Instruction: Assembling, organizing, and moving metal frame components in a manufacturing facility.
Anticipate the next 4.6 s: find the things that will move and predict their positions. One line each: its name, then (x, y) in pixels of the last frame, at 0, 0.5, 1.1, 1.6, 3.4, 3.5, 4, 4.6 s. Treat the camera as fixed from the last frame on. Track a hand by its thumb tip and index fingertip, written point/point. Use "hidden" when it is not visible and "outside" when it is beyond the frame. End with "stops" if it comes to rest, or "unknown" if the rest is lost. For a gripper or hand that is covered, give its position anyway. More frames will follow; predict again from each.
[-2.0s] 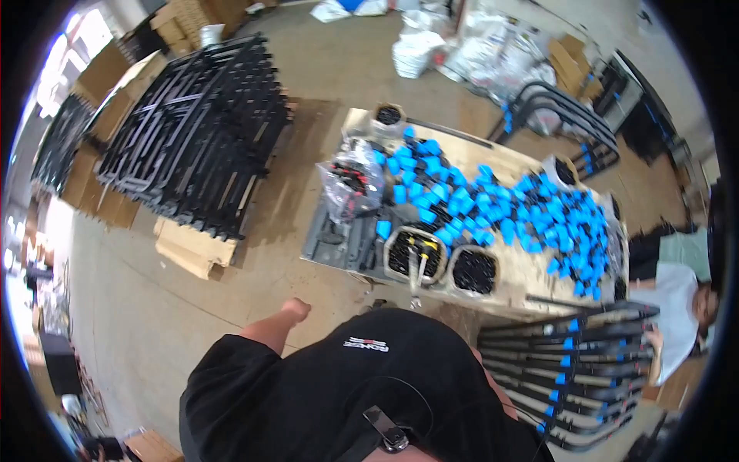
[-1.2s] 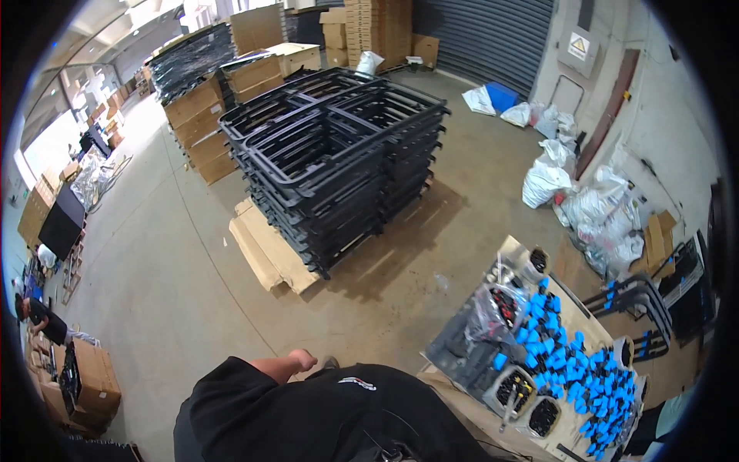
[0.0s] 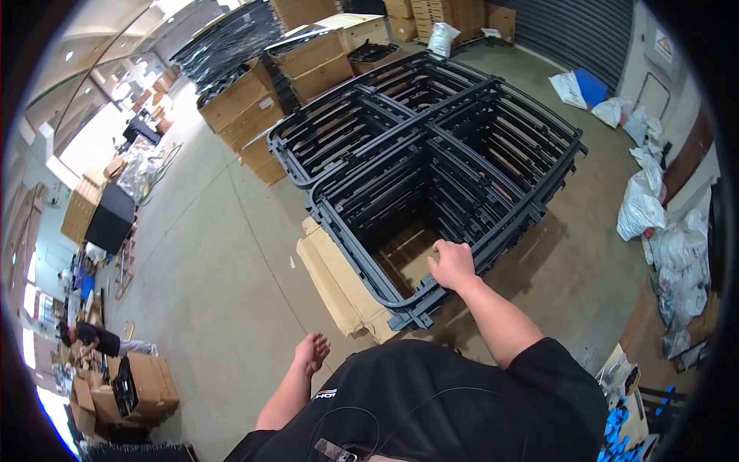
black U-shaped metal frame: (445, 185) (460, 185) (486, 164) (537, 240) outside outside outside outside
left hand: (317, 333)/(322, 337) (338, 212)/(342, 222) (433, 264)/(435, 252) outside/(514, 452) outside outside outside outside
right hand: (432, 263)/(437, 256) (454, 262)/(479, 248) (522, 287)/(509, 291) (529, 368)/(517, 368) outside outside outside unknown

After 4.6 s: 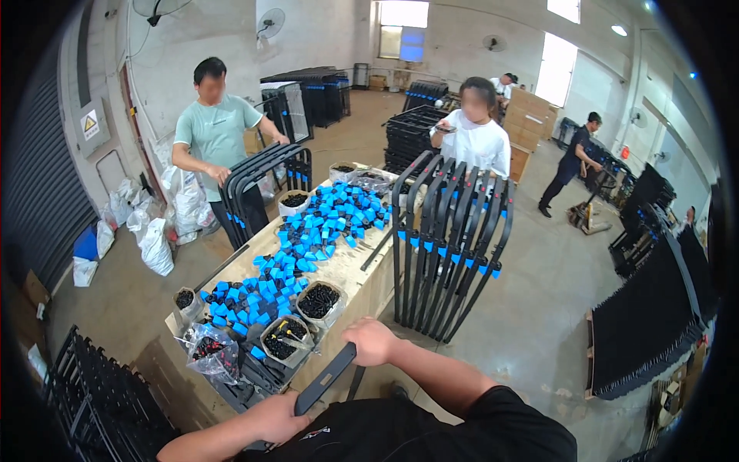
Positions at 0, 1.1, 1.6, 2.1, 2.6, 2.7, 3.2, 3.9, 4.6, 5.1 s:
black U-shaped metal frame: (329, 379) (333, 341) (333, 327) (335, 323) (344, 348) (343, 363) (323, 421) outside outside outside
left hand: (311, 418)/(299, 405) (250, 422)/(262, 425) (266, 380)/(275, 387) (256, 384)/(266, 387) (256, 409)/(269, 411) (250, 420)/(263, 421) outside/(264, 460) outside outside outside
right hand: (355, 354)/(349, 342) (372, 292)/(365, 283) (377, 272)/(379, 264) (379, 274)/(375, 266) (390, 276)/(385, 283) (396, 289)/(391, 295) (400, 380)/(406, 387) (383, 431)/(383, 426) (384, 415)/(386, 408) (403, 415)/(404, 408)

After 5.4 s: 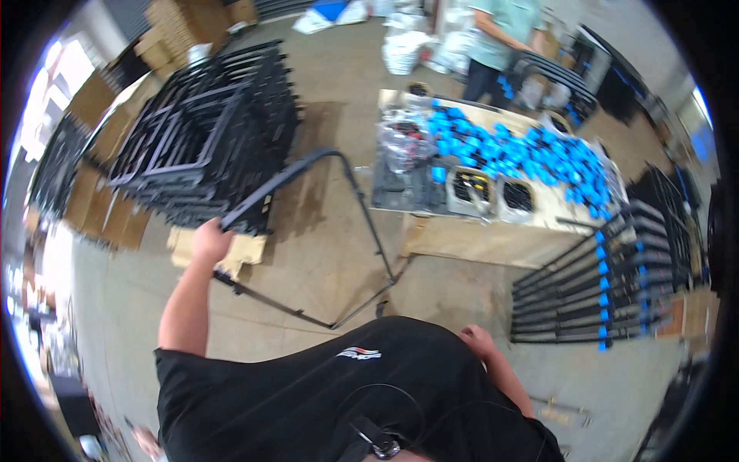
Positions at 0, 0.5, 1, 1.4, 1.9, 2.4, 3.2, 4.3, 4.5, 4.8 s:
black U-shaped metal frame: (306, 243) (349, 282) (417, 281) (513, 234) (517, 200) (509, 189) (533, 184) stops
left hand: (229, 234)/(222, 231) (282, 316)/(269, 316) (320, 299)/(310, 295) (419, 212)/(414, 218) (428, 179)/(429, 178) (430, 170)/(427, 170) (499, 167)/(477, 163) stops
right hand: (460, 335)/(463, 336) (443, 280)/(459, 243) (499, 266)/(508, 262) (568, 239)/(576, 236) (568, 207)/(574, 206) (565, 194)/(573, 192) (502, 207)/(503, 198) (503, 204)/(500, 201) (508, 205)/(505, 204) (518, 195)/(517, 198)

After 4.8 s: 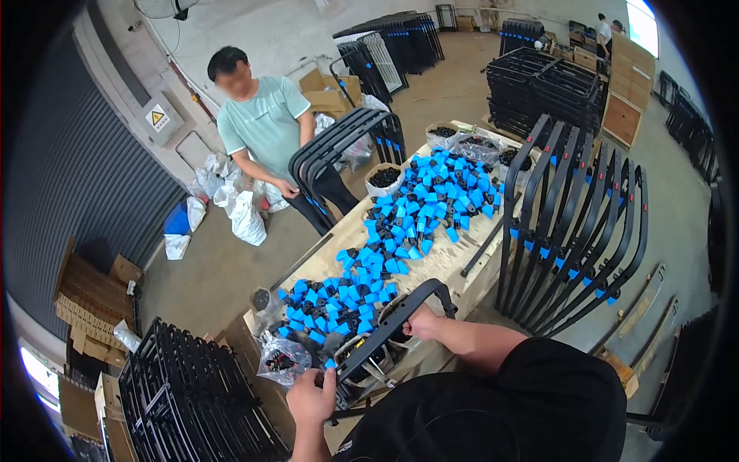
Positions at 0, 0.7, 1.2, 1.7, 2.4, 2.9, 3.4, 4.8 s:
black U-shaped metal frame: (387, 333) (384, 338) (380, 337) (383, 337) (370, 349) (378, 340) (384, 335) (433, 305)
handful of small black screws: hidden (410, 334) (403, 338) hidden hidden hidden (388, 353) (473, 283)
left hand: (330, 372)/(323, 380) (333, 371)/(323, 378) (333, 370)/(323, 377) (333, 368)/(327, 381) (335, 371)/(331, 380) (333, 371)/(328, 380) (332, 370)/(326, 377) (382, 323)/(372, 313)
right hand: (400, 311)/(401, 314) (401, 325)/(404, 327) (395, 325)/(400, 333) (401, 331)/(400, 335) (371, 353)/(375, 347) (372, 353)/(374, 349) (386, 348)/(384, 355) (465, 278)/(471, 284)

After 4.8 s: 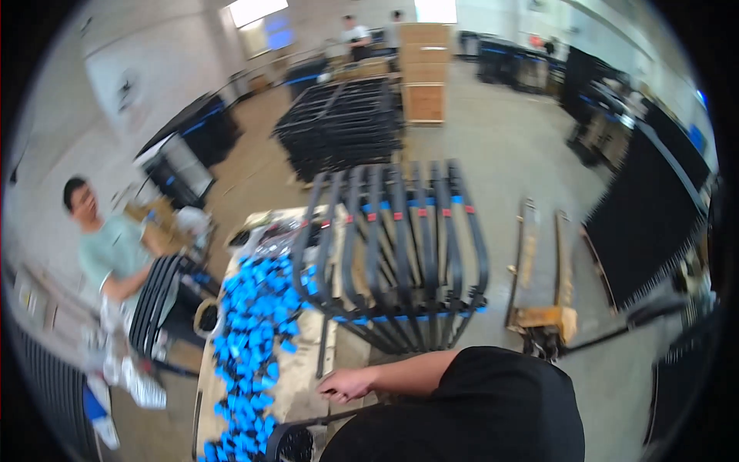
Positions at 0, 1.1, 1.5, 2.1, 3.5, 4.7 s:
black U-shaped metal frame: (306, 430) outside outside outside (291, 436) (282, 448)
left hand: outside (280, 435)/(285, 433) (234, 430)/(236, 428) (233, 433)/(236, 427) (285, 457)/(267, 442) (296, 450)/(280, 441)
right hand: (319, 391)/(327, 394) (262, 423)/(267, 431) (189, 420)/(191, 422) (194, 422)/(195, 417) (355, 192)/(350, 188) (314, 276)/(311, 278)

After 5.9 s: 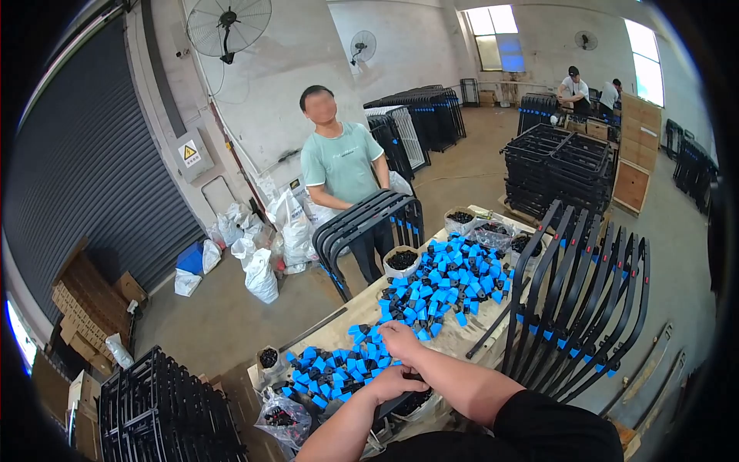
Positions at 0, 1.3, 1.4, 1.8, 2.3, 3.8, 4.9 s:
black U-shaped metal frame: (393, 402) (376, 418) stops
blue and black plastic clip: hidden (346, 332) (345, 332) (352, 330) (327, 349) (468, 397) (446, 408)
blue and black plastic clip: hidden hidden hidden hidden (328, 373) (465, 414) (437, 422)
left hand: (427, 387)/(427, 377) (326, 384)/(321, 377) (335, 383)/(328, 372) (372, 349)/(360, 347) (330, 365)/(334, 353) (475, 396)/(465, 394) (447, 399)/(439, 399)
right hand: (381, 329)/(378, 331) (345, 336)/(352, 338) (346, 336)/(353, 337) (353, 338)/(362, 338) (340, 336)/(344, 338) (481, 409)/(481, 401) (644, 394)/(634, 396)

